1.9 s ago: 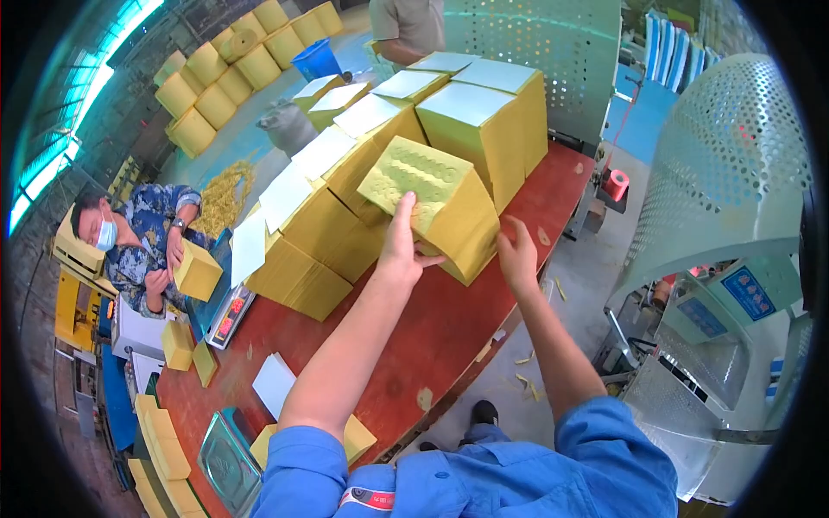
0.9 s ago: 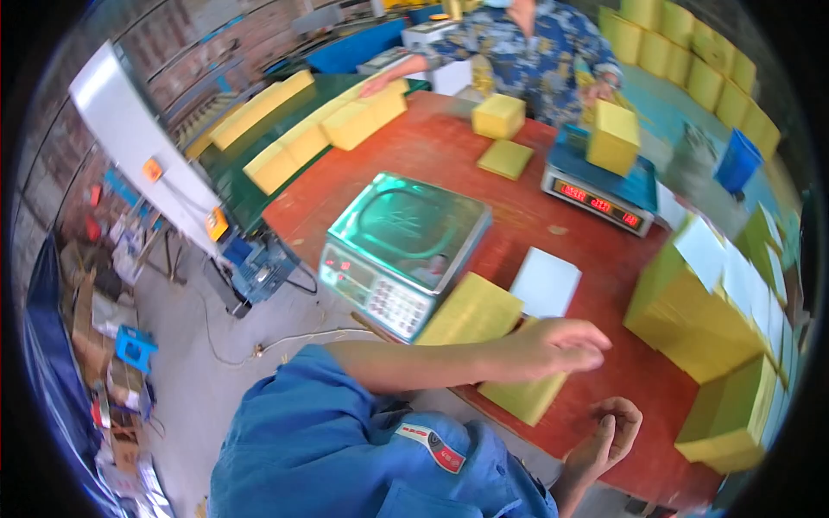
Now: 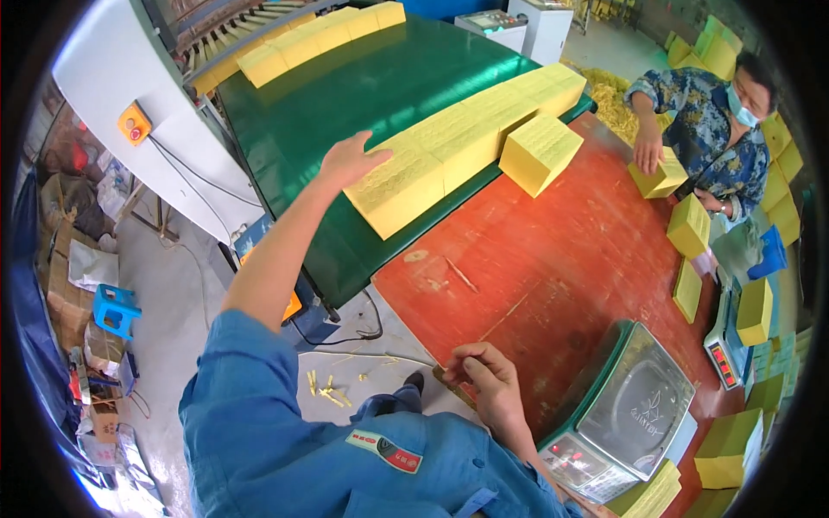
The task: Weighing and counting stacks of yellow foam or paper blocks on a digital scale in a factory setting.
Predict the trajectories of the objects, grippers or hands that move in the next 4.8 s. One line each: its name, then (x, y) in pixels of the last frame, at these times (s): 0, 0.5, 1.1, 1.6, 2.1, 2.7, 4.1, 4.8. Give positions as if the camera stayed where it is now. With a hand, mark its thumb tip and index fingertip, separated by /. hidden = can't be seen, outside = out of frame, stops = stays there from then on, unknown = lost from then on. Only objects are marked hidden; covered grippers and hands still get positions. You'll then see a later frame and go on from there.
yellow paper block: (386, 194) (424, 254) (599, 472) (676, 399) (666, 405) (652, 415) stops
yellow paper block: (437, 159) (437, 159) (437, 159) (437, 159) (437, 159) (454, 151) (482, 432) (718, 389)
left hand: (387, 152)/(374, 142) (423, 236)/(417, 237) (586, 422)/(585, 390) (652, 383)/(656, 383) (484, 179)/(483, 167) (447, 149)/(445, 144) (437, 444)/(450, 415) (738, 383)/(714, 350)
right hand: (470, 362)/(459, 357) (428, 389)/(418, 379) (590, 492)/(590, 463) (700, 417)/(711, 404) (670, 394)/(681, 374) (463, 166)/(471, 153) (530, 468)/(545, 429) (730, 383)/(718, 366)

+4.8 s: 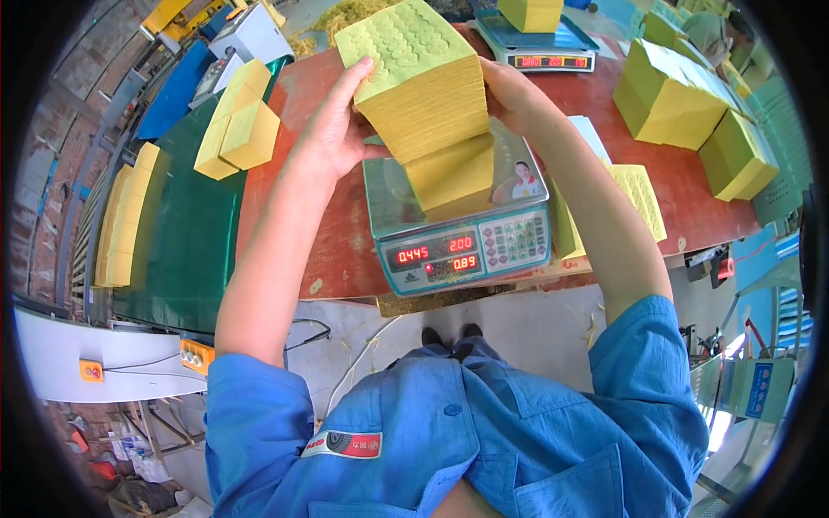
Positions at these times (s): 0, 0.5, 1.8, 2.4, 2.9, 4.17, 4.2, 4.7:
yellow paper block: (453, 175) (453, 175) (453, 175) (453, 175) (453, 175) (481, 215) (481, 214) (633, 200)
yellow paper block: (417, 78) (420, 83) (421, 97) (421, 97) (421, 97) (495, 129) (495, 127) (643, 104)
left hand: (368, 58)/(385, 74) (382, 62)/(388, 80) (292, 254)/(312, 247) (319, 254)/(341, 250) (310, 182)/(340, 176) (457, 85)/(480, 96) (460, 90)/(484, 110) (568, 56)/(588, 66)
right hand: (459, 56)/(442, 67) (467, 69)/(450, 81) (554, 264)/(536, 241) (537, 293)/(521, 277) (523, 251)/(509, 240) (546, 221)/(533, 206) (546, 221)/(532, 207) (633, 209)/(612, 195)

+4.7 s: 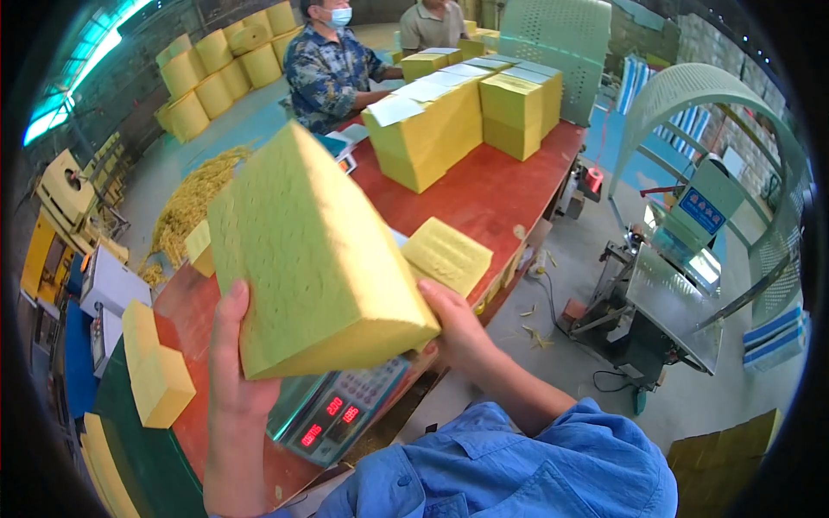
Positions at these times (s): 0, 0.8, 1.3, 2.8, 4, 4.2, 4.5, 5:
yellow paper block: (389, 304) (499, 172) (502, 163) (484, 160) stops
yellow paper block: (311, 253) (483, 126) (487, 120) (488, 127) stops
yellow paper block: (166, 386) (166, 386) (166, 386) (164, 385) (253, 484) (256, 477) (260, 491) (255, 492)
left hand: (234, 284)/(267, 254) (481, 119)/(479, 140) (480, 117)/(477, 133) (168, 403)/(164, 398) (247, 484)/(225, 476) (248, 482)/(227, 473) (252, 496)/(230, 488) (254, 508)/(251, 490)
right hand: (422, 285)/(402, 286) (513, 162)/(504, 167) (508, 178)/(510, 179) (153, 372)/(151, 368) (262, 477)/(243, 467) (319, 487)/(312, 487) (318, 487)/(312, 491) (293, 475)/(275, 468)

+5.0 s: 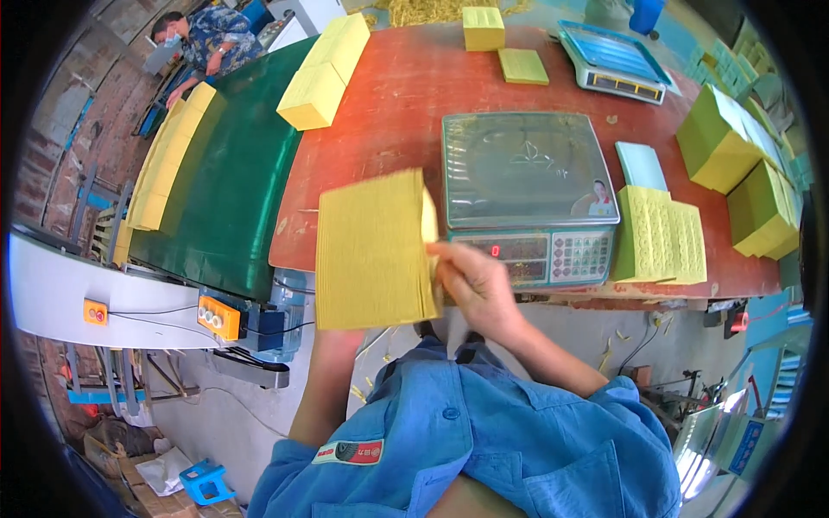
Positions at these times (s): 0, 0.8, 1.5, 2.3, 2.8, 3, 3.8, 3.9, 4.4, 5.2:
yellow paper block: (376, 250) (503, 148) (514, 142) (514, 142) (514, 142) (514, 142) (514, 142) (514, 142) (514, 142) (532, 151)
yellow paper block: (310, 98) (310, 98) (319, 101) (346, 239) (337, 273) (334, 260) (515, 70) (518, 74) (515, 89) (533, 67)
left hand: (350, 264)/(362, 243) (457, 187)/(496, 192) (319, 101)/(328, 102) (310, 274)/(324, 277) (327, 299)/(329, 276) (309, 290)/(320, 270) (477, 29)/(497, 58) (479, 35)/(495, 63) (478, 50)/(488, 74) (486, 104)/(491, 102)
right hand: (444, 270)/(433, 248) (522, 130)/(517, 105) (373, 167)/(365, 142) (370, 232)/(386, 215) (358, 265)/(380, 248) (366, 266)/(382, 234) (575, 93)/(553, 98) (573, 96)/(551, 103) (570, 108)/(552, 112) (566, 102)/(543, 97)

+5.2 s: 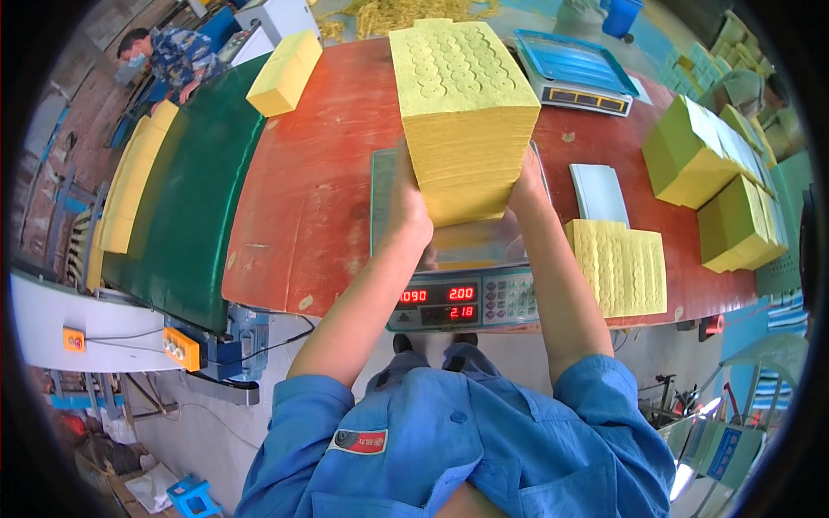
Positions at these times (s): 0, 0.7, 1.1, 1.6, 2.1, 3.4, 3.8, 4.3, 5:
yellow paper block: (462, 97) (465, 121) stops
thin bunch of yellow sheets: (640, 269) (640, 269) (640, 269) (640, 269) (648, 273) (681, 297) (554, 89) (469, 50) (460, 65)
left hand: (412, 141)/(424, 133) (364, 316)/(387, 305) unknown
right hand: (508, 129)/(485, 123) (503, 351)/(489, 345) (501, 385)/(490, 382) (484, 366)/(471, 365) (624, 353)/(615, 349) (690, 340)/(693, 313) (629, 144)/(615, 146) (522, 48)/(519, 32) (521, 57)/(515, 41)

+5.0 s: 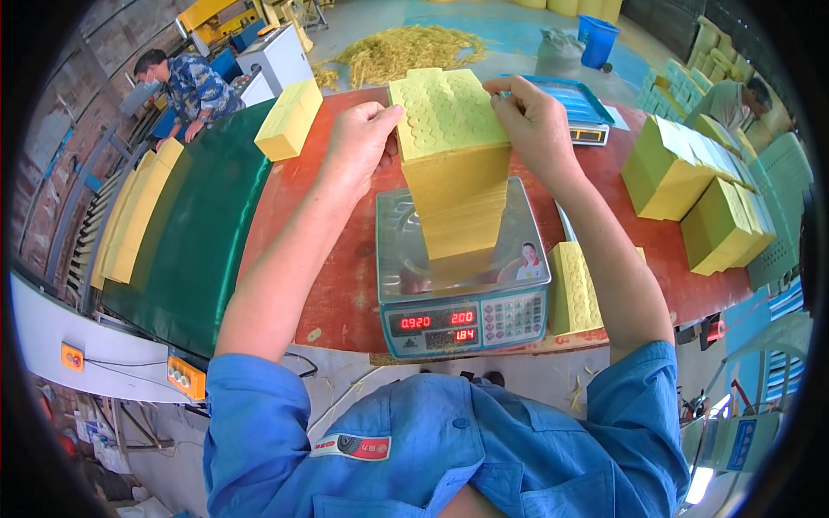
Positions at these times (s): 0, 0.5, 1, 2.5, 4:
thin bunch of yellow sheets: (449, 113) (455, 113) (455, 113) (455, 113) (648, 277)
left hand: (402, 105)/(398, 127) (376, 87)/(402, 94) (345, 112)/(370, 111) (426, 170)/(428, 136) (562, 318)/(573, 288)
right hand: (499, 102)/(494, 88) (516, 66)/(503, 68) (541, 98)/(515, 94) (561, 187)/(541, 174) (655, 285)/(649, 267)

